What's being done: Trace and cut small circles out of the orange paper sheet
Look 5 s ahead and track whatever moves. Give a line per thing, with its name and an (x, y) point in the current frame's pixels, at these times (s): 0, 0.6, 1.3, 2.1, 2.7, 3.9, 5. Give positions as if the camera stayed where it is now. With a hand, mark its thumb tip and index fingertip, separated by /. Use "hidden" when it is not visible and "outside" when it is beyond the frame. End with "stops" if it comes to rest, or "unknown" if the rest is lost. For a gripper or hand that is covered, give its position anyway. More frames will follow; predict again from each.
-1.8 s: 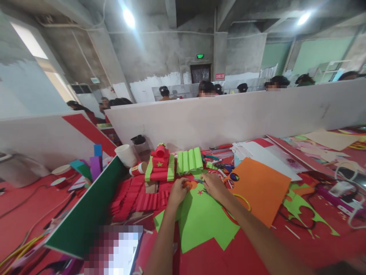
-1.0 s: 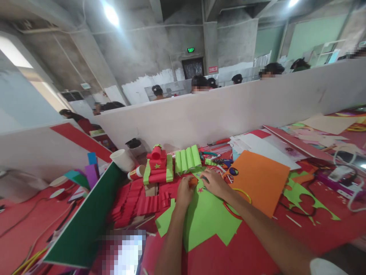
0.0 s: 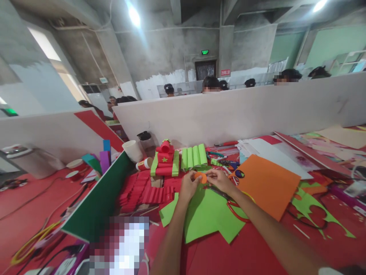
small orange paper circle: (200, 176) (203, 178) (202, 178) (205, 179) (205, 183) (204, 181) (224, 158)
small orange paper circle: (204, 180) (205, 188) (205, 188) (205, 188) (203, 190) (204, 185) hidden
left hand: (202, 177)/(201, 177) (201, 174)/(202, 179) (195, 178)/(197, 176) (203, 179)/(201, 174) (202, 189)/(202, 186) (203, 179)/(203, 181) (205, 187)/(201, 188)
right hand: (205, 179)/(204, 176) (206, 179)/(205, 177) (210, 179)/(207, 181) (209, 179)/(208, 177) (209, 187)/(206, 184) (207, 182)/(205, 178) (226, 157)/(223, 157)

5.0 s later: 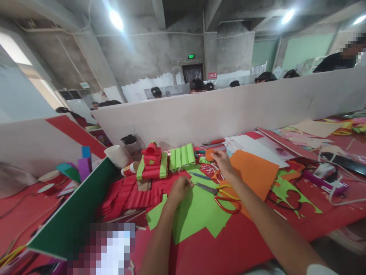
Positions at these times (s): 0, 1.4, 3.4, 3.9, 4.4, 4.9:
large orange paper sheet: (254, 176) (254, 176) (255, 174) (221, 145) (201, 208) (201, 216)
small orange paper circle: (209, 154) (217, 149) (216, 150) (223, 153) (200, 177) (196, 185)
right hand: (211, 154)/(209, 154) (218, 149)/(218, 149) (217, 150)/(217, 150) (224, 152)/(223, 152) (202, 180)/(199, 176) (199, 184)/(197, 181)

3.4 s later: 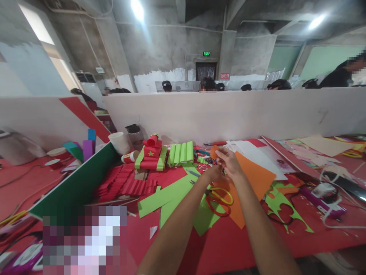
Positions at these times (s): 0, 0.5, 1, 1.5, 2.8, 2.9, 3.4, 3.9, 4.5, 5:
large orange paper sheet: (250, 182) (221, 148) (190, 206) (189, 214) (192, 215) (192, 215) (192, 215) (192, 215) (192, 210) (192, 210)
small orange paper circle: (215, 152) (220, 156) (195, 176) (190, 183) (185, 179) (185, 179) (187, 182) (187, 183) (182, 179) (179, 180)
small orange paper circle: hidden hidden hidden hidden (184, 180) (184, 180) (174, 177) hidden hidden hidden
left hand: (225, 178)/(225, 175) (206, 150)/(208, 151) (178, 187)/(179, 188) (173, 195)/(177, 192) (185, 176)/(185, 176) (184, 175)/(184, 175) (173, 174)/(175, 172) (185, 185)/(187, 184) (183, 182)/(179, 182) (182, 184)/(179, 180)
right hand: (216, 152)/(216, 152) (221, 155)/(221, 155) (196, 179)/(194, 175) (193, 183)/(191, 179) (188, 178)/(188, 176) (188, 178)/(189, 176) (191, 183)/(188, 179) (190, 185)/(190, 182) (203, 169)/(202, 169) (202, 183)/(200, 183)

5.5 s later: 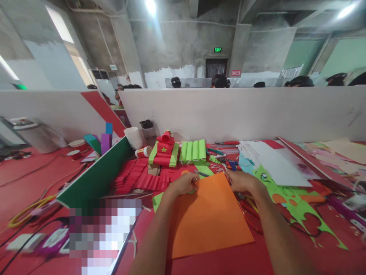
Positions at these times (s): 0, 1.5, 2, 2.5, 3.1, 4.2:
large orange paper sheet: (206, 216) (215, 240) stops
gray-blue pen: (204, 175) (208, 171) (209, 173) (210, 173) (214, 171) (206, 187)
left hand: (196, 190)/(198, 188) (201, 189)/(206, 184) unknown
right hand: (228, 190)/(226, 181) (207, 170)/(206, 169) (207, 173)/(205, 176) (209, 173)/(206, 177) (214, 175)/(213, 168) (205, 187)/(203, 191)

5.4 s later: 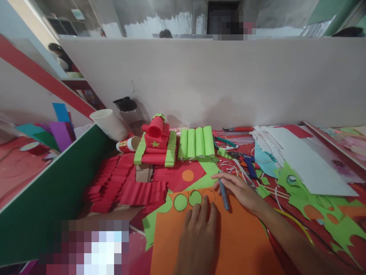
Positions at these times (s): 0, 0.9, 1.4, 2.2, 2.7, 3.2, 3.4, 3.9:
gray-blue pen: (224, 195) (225, 182) stops
left hand: (210, 224)/(215, 208) (210, 220)/(215, 202) (210, 219)/(215, 201) (208, 220)/(215, 201) (205, 220)/(214, 202) (205, 219)/(215, 204) (205, 215)/(214, 203) (200, 206)/(214, 204)
right hand: (221, 180)/(212, 178) (216, 186)/(213, 188) (215, 188)/(213, 190) (217, 188)/(218, 192) (218, 188)/(220, 192) (218, 190)/(221, 194) (218, 192)/(221, 195) (219, 191)/(222, 192)

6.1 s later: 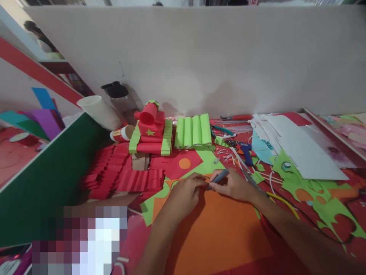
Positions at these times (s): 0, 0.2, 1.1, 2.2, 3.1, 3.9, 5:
gray-blue pen: (218, 178) (218, 178) (218, 183) (212, 169) (208, 172) stops
left hand: (195, 188)/(210, 190) (195, 188)/(210, 190) (194, 189)/(210, 188) (224, 205)/(218, 188) (226, 205)/(221, 191) (227, 205)/(221, 192) (226, 204)/(218, 187)
right hand: (211, 185)/(212, 187) (211, 185)/(212, 188) (211, 190)/(207, 189) (208, 174)/(208, 175) (204, 180)/(204, 180) (204, 178)/(203, 180) (204, 175)/(204, 176)

